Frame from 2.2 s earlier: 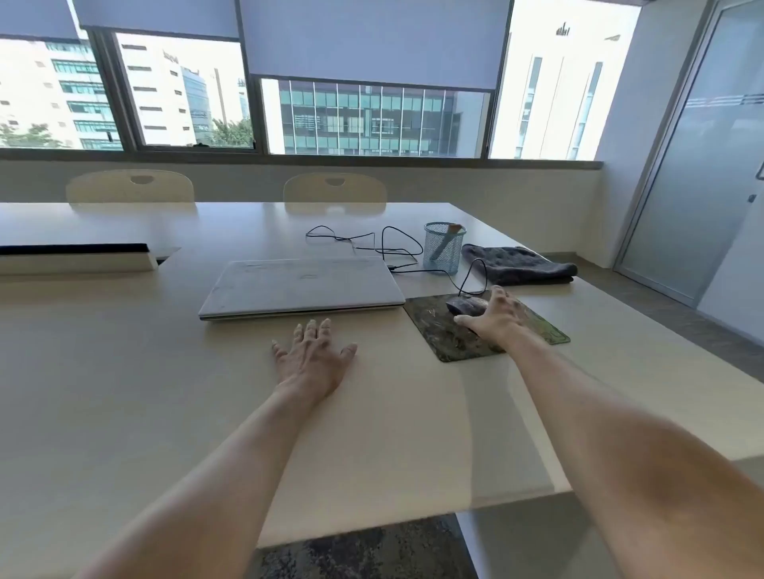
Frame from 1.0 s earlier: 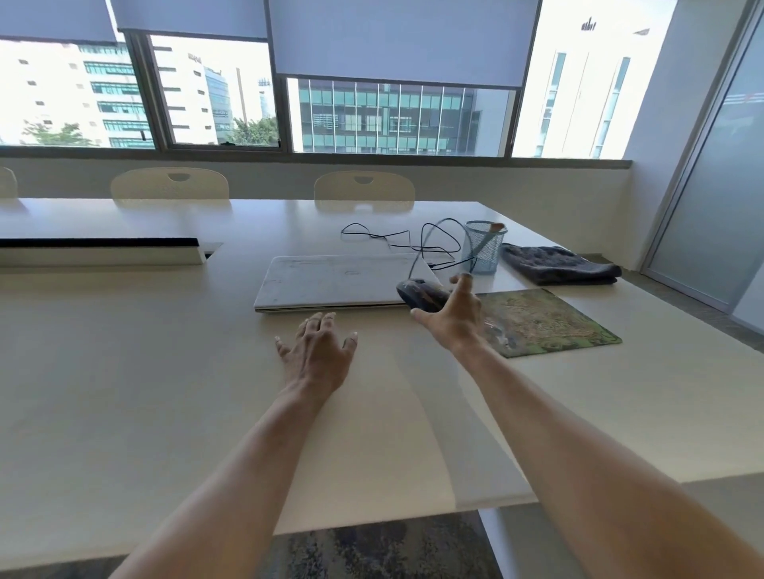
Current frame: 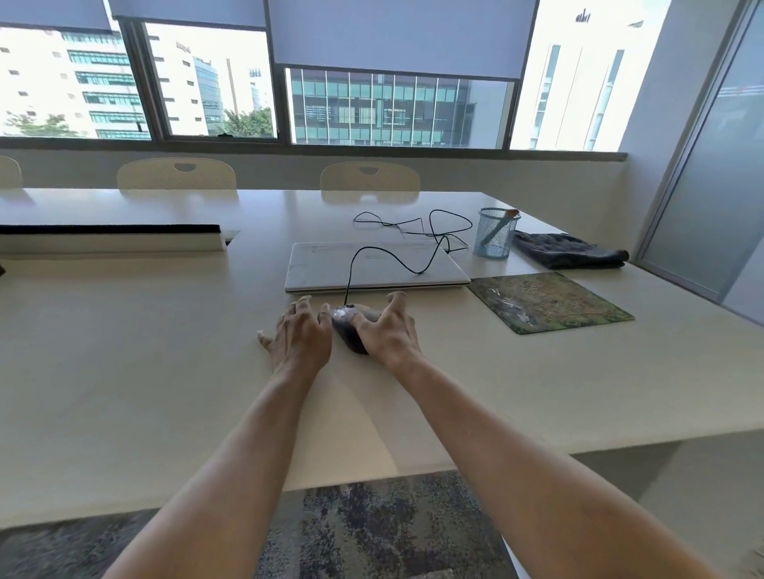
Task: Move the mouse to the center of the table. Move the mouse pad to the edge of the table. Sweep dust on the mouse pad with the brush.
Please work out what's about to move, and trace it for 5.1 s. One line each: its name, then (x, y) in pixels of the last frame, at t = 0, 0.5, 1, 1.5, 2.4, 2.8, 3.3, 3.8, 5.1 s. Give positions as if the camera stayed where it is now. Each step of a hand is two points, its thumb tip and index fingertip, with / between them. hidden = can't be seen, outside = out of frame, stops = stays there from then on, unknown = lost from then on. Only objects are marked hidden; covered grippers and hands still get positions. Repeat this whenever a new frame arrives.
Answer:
green patterned mouse pad: (547, 301) (547, 301) (547, 301) (552, 301) (574, 335) (567, 349) stops
wooden-handled brush: (498, 228) (498, 228) (498, 228) (498, 228) (498, 228) (498, 228) (498, 228) (500, 227) (503, 180)
left hand: (324, 303)/(304, 297) (364, 294)/(346, 283) (506, 332)/(504, 328) (521, 329)/(519, 327) (537, 374)/(539, 375) (552, 344)/(537, 343) (472, 287)/(458, 275) (462, 279)/(442, 265) (471, 258)/(461, 261)
right hand: (350, 307)/(386, 299) (425, 299)/(428, 304) (613, 291)/(599, 307) (627, 307)/(627, 306) (654, 354)/(658, 347) (651, 340)/(661, 345) (583, 295)/(581, 297) (520, 230)/(522, 218) (526, 167)/(534, 168)

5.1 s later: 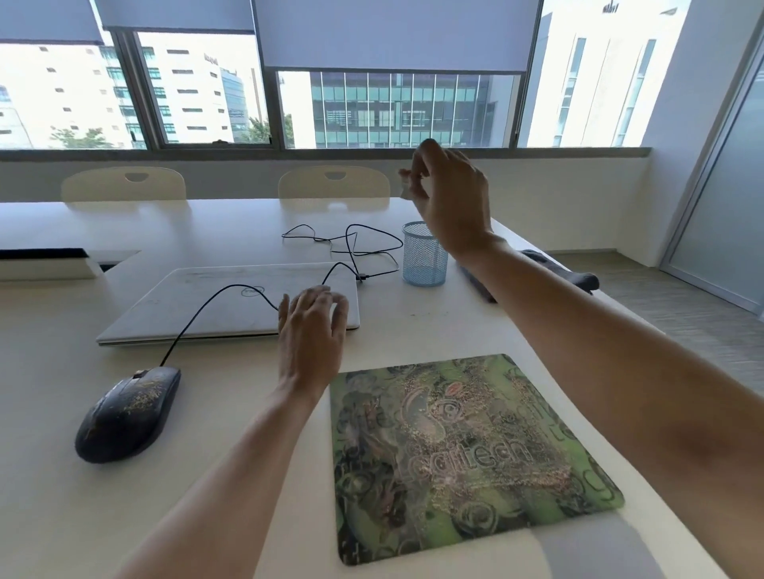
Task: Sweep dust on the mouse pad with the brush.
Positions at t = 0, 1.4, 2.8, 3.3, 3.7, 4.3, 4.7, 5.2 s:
wooden-handled brush: (409, 186) (428, 326) (502, 310) (552, 325) (477, 325) (454, 321) (483, 333) (519, 313)
left hand: (342, 297)/(340, 297) (344, 387)/(362, 361) (337, 407)/(358, 360) (336, 407)/(353, 361) (329, 403)/(352, 360) (325, 392)/(350, 360) (322, 391)/(348, 360) (327, 386)/(348, 360)
right hand: (408, 169)/(418, 171) (426, 311)/(425, 322) (497, 296)/(500, 300) (544, 309)/(547, 317) (475, 302)/(476, 324) (460, 296)/(457, 309) (490, 311)/(490, 323) (527, 283)/(525, 301)

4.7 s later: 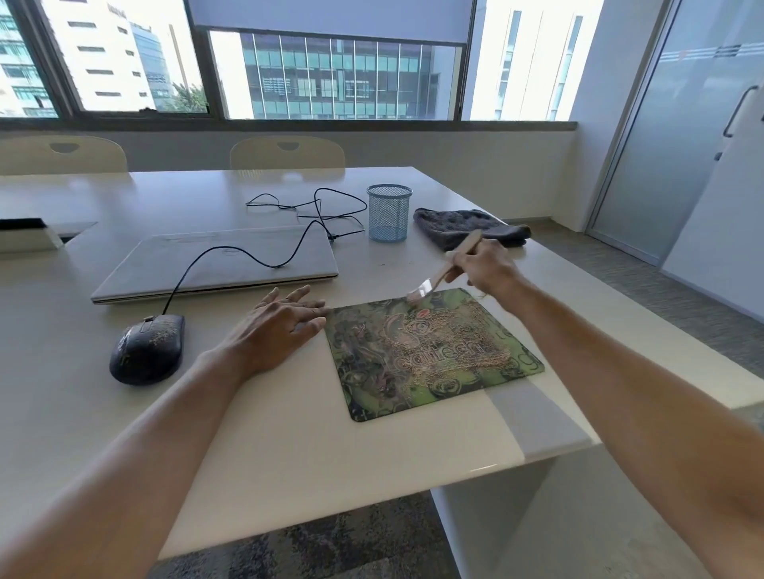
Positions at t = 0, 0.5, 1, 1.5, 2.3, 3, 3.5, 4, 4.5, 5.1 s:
wooden-handled brush: (445, 267) (471, 249) (502, 260) (408, 277) (459, 259) (523, 262) (519, 262) (527, 264) (421, 279) (454, 269)
right hand: (450, 252)/(449, 264) (477, 228)/(476, 244) (506, 244)/(511, 257) (409, 257)/(409, 273) (457, 242)/(459, 256) (523, 245)/(521, 262) (519, 242)/(518, 259) (529, 249)/(529, 273) (425, 260)/(421, 274) (456, 252)/(456, 265)

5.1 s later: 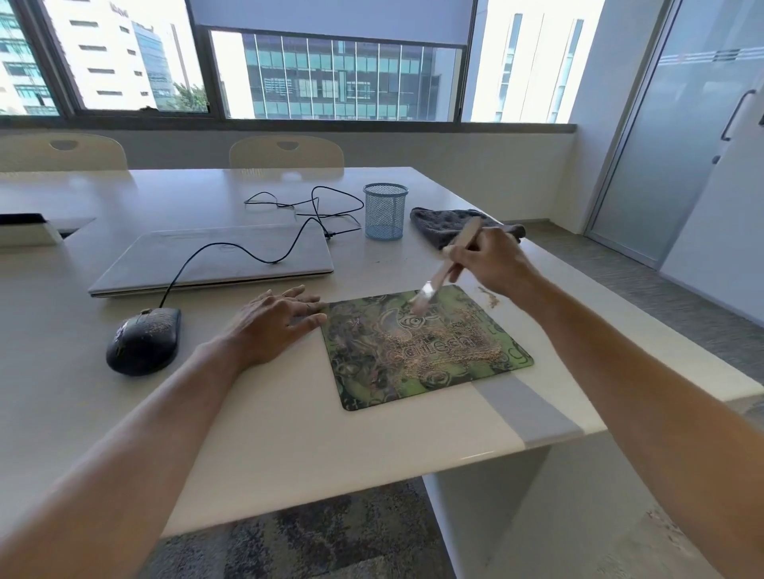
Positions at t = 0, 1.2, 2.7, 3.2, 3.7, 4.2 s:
wooden-handled brush: (446, 265) (459, 279) (519, 270) (477, 274) (448, 268) (434, 290)
left hand: (325, 314)/(328, 299) (324, 317)/(329, 298) (324, 318)/(328, 298) (326, 315)/(328, 298) (337, 332)/(329, 298) (336, 342)/(330, 296)
right hand: (448, 249)/(448, 261) (460, 264)/(460, 277) (521, 254)/(520, 276) (481, 256)/(478, 272) (450, 250)/(450, 268) (433, 272)/(431, 287)

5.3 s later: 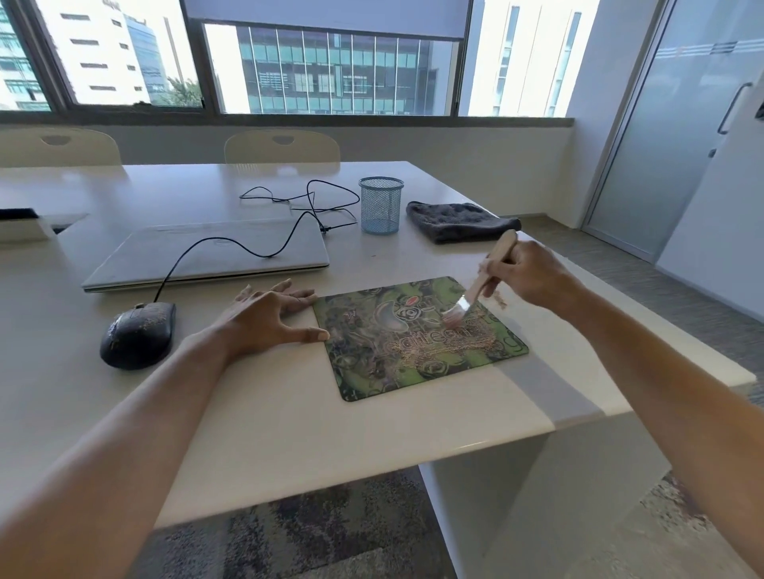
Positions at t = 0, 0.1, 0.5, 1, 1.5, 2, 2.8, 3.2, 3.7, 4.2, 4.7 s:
wooden-handled brush: (483, 277) (503, 273) (461, 274) (510, 263) (530, 266) (533, 276) (531, 278) (486, 274) (450, 269) (499, 288) (433, 304)
right hand: (481, 261)/(483, 275) (502, 256)/(506, 275) (463, 250)/(457, 270) (511, 244)/(512, 264) (531, 244)/(532, 262) (539, 254)/(537, 278) (534, 256)/(532, 272) (493, 256)/(488, 267) (458, 243)/(452, 263) (501, 262)/(498, 282) (433, 276)/(429, 303)

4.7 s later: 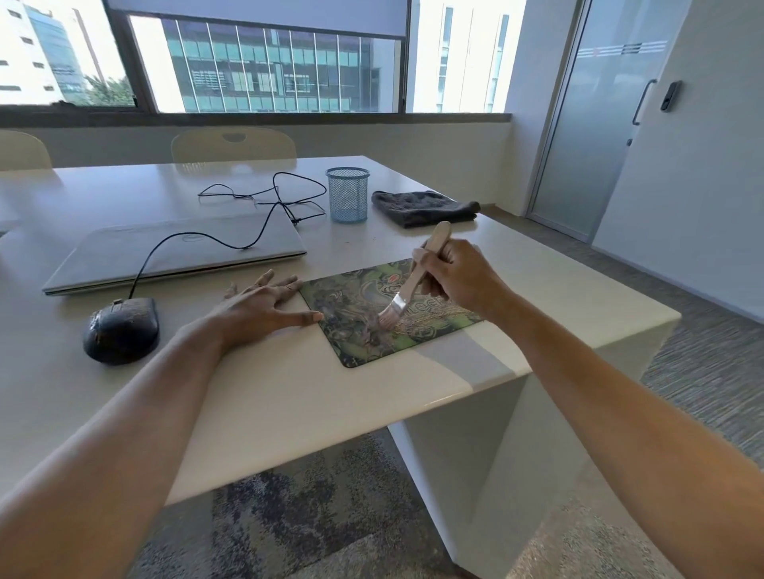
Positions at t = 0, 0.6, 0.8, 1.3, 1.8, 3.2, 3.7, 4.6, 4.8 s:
wooden-handled brush: (417, 275) (409, 278) (451, 272) (410, 267) (452, 241) (478, 249) (483, 249) (494, 253) (497, 249)
right hand: (415, 249)/(414, 273) (411, 252)/(409, 276) (451, 250)/(448, 272) (409, 248)/(409, 268) (448, 221)/(451, 240) (479, 231)/(479, 247) (481, 230)/(482, 247) (490, 236)/(490, 253) (493, 226)/(497, 242)

